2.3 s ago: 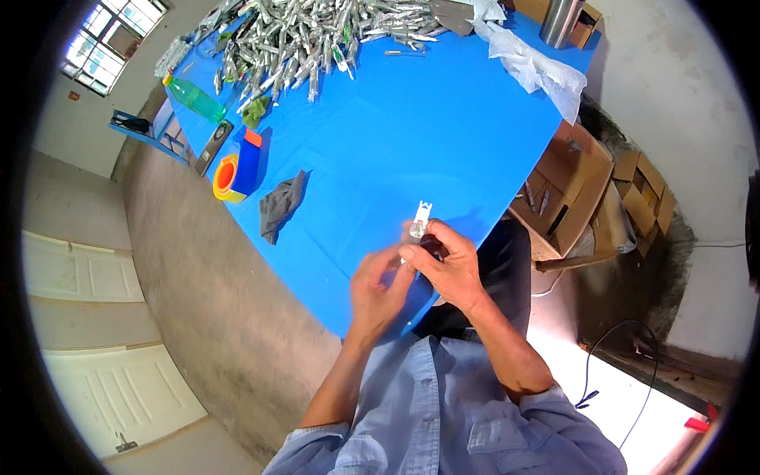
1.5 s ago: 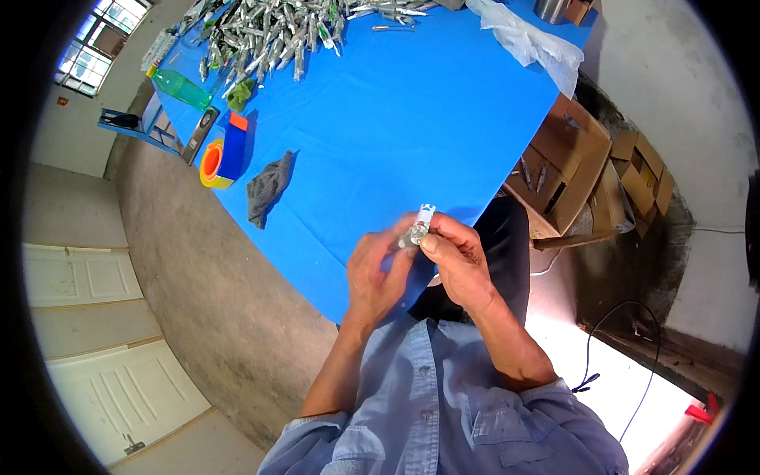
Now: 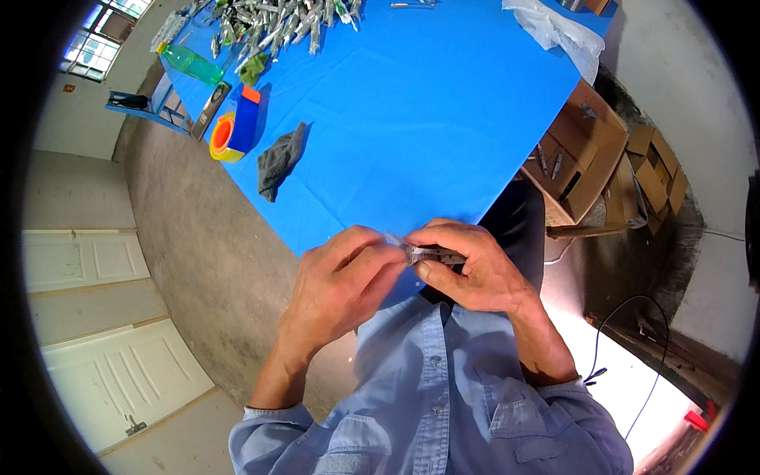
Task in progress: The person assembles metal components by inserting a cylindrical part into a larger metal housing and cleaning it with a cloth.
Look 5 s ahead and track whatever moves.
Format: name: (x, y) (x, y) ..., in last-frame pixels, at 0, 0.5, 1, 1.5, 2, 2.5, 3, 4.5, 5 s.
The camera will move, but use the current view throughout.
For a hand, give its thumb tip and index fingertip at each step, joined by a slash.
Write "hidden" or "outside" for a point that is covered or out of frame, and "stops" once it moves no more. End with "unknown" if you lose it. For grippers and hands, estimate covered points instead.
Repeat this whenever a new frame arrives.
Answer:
left hand: (394, 261)/(395, 254) (400, 266)/(398, 260) (411, 265)/(410, 261) (411, 263)/(406, 256) (415, 268)/(407, 266) (412, 272)/(412, 264) (407, 273)/(423, 259) (428, 277)/(419, 252) (444, 274)/(429, 249)
right hand: (422, 266)/(410, 245) (426, 264)/(416, 241) (433, 265)/(425, 239) (431, 268)/(420, 247) (427, 276)/(420, 256) (428, 277)/(421, 260) (432, 275)/(422, 255) (431, 273)/(419, 248) (437, 273)/(433, 244)

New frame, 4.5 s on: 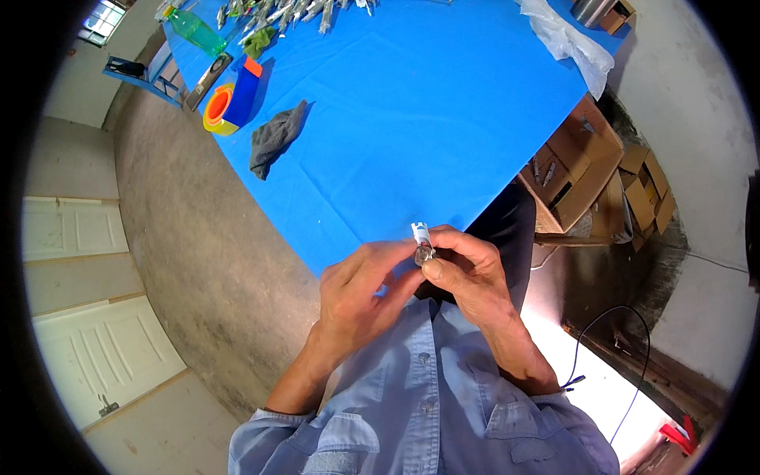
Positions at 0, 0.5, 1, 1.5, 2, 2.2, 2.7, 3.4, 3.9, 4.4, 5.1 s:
silver metal housing assembly: (424, 248) (436, 244) (452, 251) (468, 264) (475, 307) (471, 321) (446, 352) (406, 370) (374, 353) (371, 365) (381, 383)
left hand: (422, 270)/(417, 244) (439, 269)/(426, 241) (442, 264)/(443, 241) (455, 274)/(457, 254) (467, 321)/(470, 293) (466, 333)/(472, 310) (433, 360)/(444, 347) (397, 379)/(400, 365) (373, 369)/(374, 349) (360, 374)/(364, 364) (356, 397)/(361, 384)
right hand: (426, 266)/(416, 240) (432, 267)/(431, 236) (453, 258)/(446, 239) (471, 268)/(474, 254) (476, 314)/(483, 301) (471, 327)/(477, 317) (452, 356)/(450, 354) (416, 377)/(401, 373) (385, 363)/(374, 343) (384, 367)/(374, 363) (386, 384)/(376, 372)

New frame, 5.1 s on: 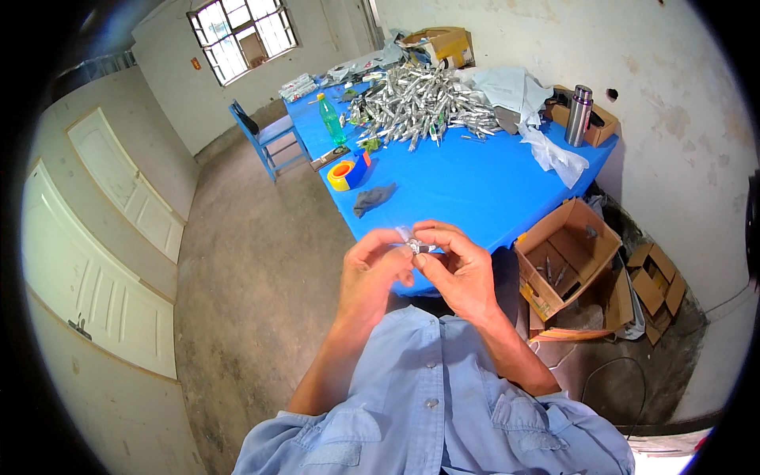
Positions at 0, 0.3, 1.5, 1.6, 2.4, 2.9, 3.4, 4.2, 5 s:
silver metal housing assembly: (417, 246) (415, 248) (413, 251) (413, 252) (420, 245) (419, 249) (418, 251) (418, 254) (420, 262)
left hand: (403, 246)/(408, 241) (404, 248)/(405, 240) (402, 251)/(404, 243) (401, 251)/(402, 245) (401, 248)/(410, 237) (403, 248)/(411, 240) (405, 253)/(413, 241) (404, 256)/(415, 246) (411, 265)/(417, 256)
right hand: (417, 260)/(417, 235) (415, 262)/(413, 236) (415, 265)/(413, 241) (415, 264)/(411, 241) (418, 257)/(420, 236) (417, 260)/(417, 240) (419, 264)/(422, 245) (425, 269)/(423, 250) (428, 267)/(420, 256)

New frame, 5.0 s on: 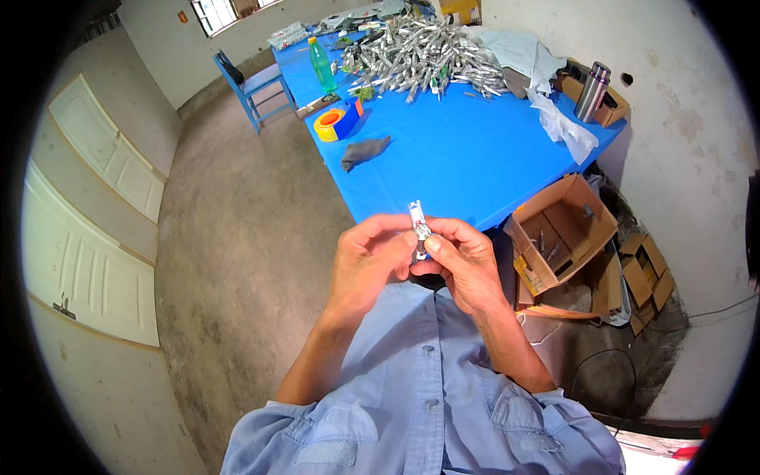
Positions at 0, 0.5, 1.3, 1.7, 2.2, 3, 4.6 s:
silver metal housing assembly: (420, 232) (440, 233) (440, 236) (439, 244) (419, 252) (414, 262) (413, 248)
left hand: (410, 234)/(417, 224) (410, 249)/(415, 232) (425, 267)/(427, 252) (407, 254)/(403, 239) (398, 238)/(427, 238) (389, 239)/(429, 256) (375, 229)/(427, 239)
right hand: (429, 238)/(419, 224) (463, 220)/(442, 214) (462, 220)/(442, 211) (445, 235)/(423, 226) (414, 264)/(407, 269) (408, 279)/(394, 250) (420, 259)/(398, 269)

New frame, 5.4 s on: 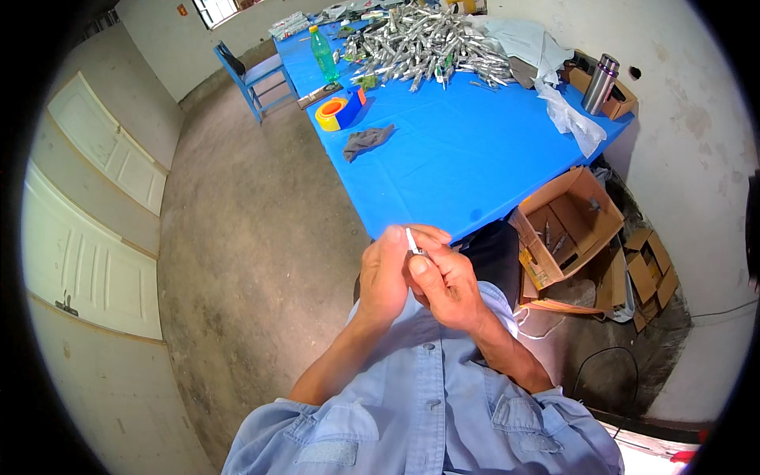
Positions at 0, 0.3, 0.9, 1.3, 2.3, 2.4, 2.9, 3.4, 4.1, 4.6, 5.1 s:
silver metal housing assembly: (414, 247) (415, 247) (414, 251) (432, 247) (431, 255) (431, 252) (435, 251) (429, 220) (473, 198) (476, 209) (476, 210)
dark gray cloth: (368, 140) (368, 140) (368, 140) (368, 140) (368, 140) (368, 140) (368, 140) (368, 140) (370, 142) (468, 175) (477, 177)
left hand: (386, 228)/(431, 245) (388, 227)/(431, 244) (380, 228)/(432, 240) (408, 247)/(412, 235) (407, 243)/(405, 239) (409, 240)/(408, 237) (419, 229)/(421, 234) (418, 189)/(418, 201) (363, 149)/(361, 139) (456, 187)/(461, 173) (469, 186)/(472, 179)
right hand: (415, 262)/(397, 236) (415, 264)/(397, 238) (409, 269)/(399, 241) (421, 254)/(430, 233) (413, 263)/(416, 247) (414, 263)/(416, 248) (424, 256)/(423, 244) (431, 235)/(428, 228) (474, 208)/(474, 209) (477, 210)/(476, 210) (481, 217)/(474, 216)

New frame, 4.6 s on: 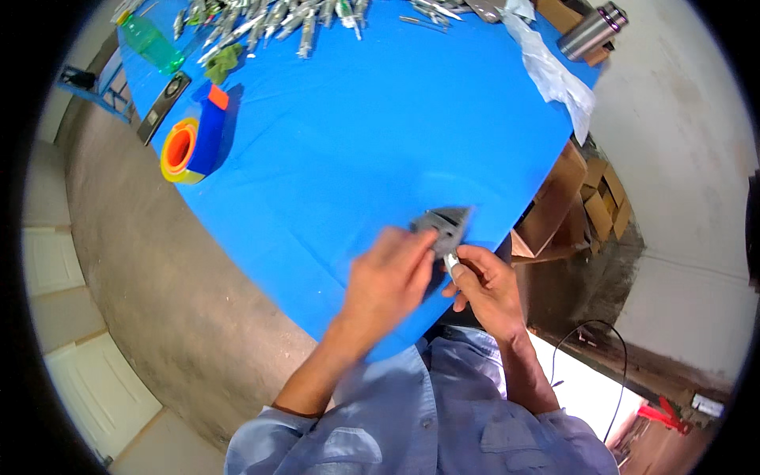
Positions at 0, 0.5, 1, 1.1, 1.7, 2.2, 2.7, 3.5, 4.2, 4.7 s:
silver metal housing assembly: (451, 261) (450, 262) (442, 258) (442, 263) (437, 263) (437, 267) (434, 251) (438, 267) (442, 261) (444, 254)
dark gray cloth: (439, 228) (449, 216) (447, 218) (450, 225) (439, 218) (442, 227) (464, 250) (438, 226) (444, 217) (463, 243)
left hand: (425, 255)/(430, 236) (439, 237)/(443, 227) (434, 231)/(434, 224) (442, 247)/(442, 239) (428, 236)/(427, 229) (431, 245)/(431, 236) (449, 270)/(448, 264) (429, 244)/(428, 237) (429, 232)/(429, 224) (450, 260)/(448, 251)
right hand: (455, 268)/(450, 260) (460, 276)/(448, 267) (450, 279)/(438, 272) (449, 278)/(437, 271) (443, 284)/(436, 273) (442, 287)/(434, 269) (449, 291)/(439, 279) (447, 288)/(436, 269) (452, 282)/(442, 263) (457, 278)/(446, 257)

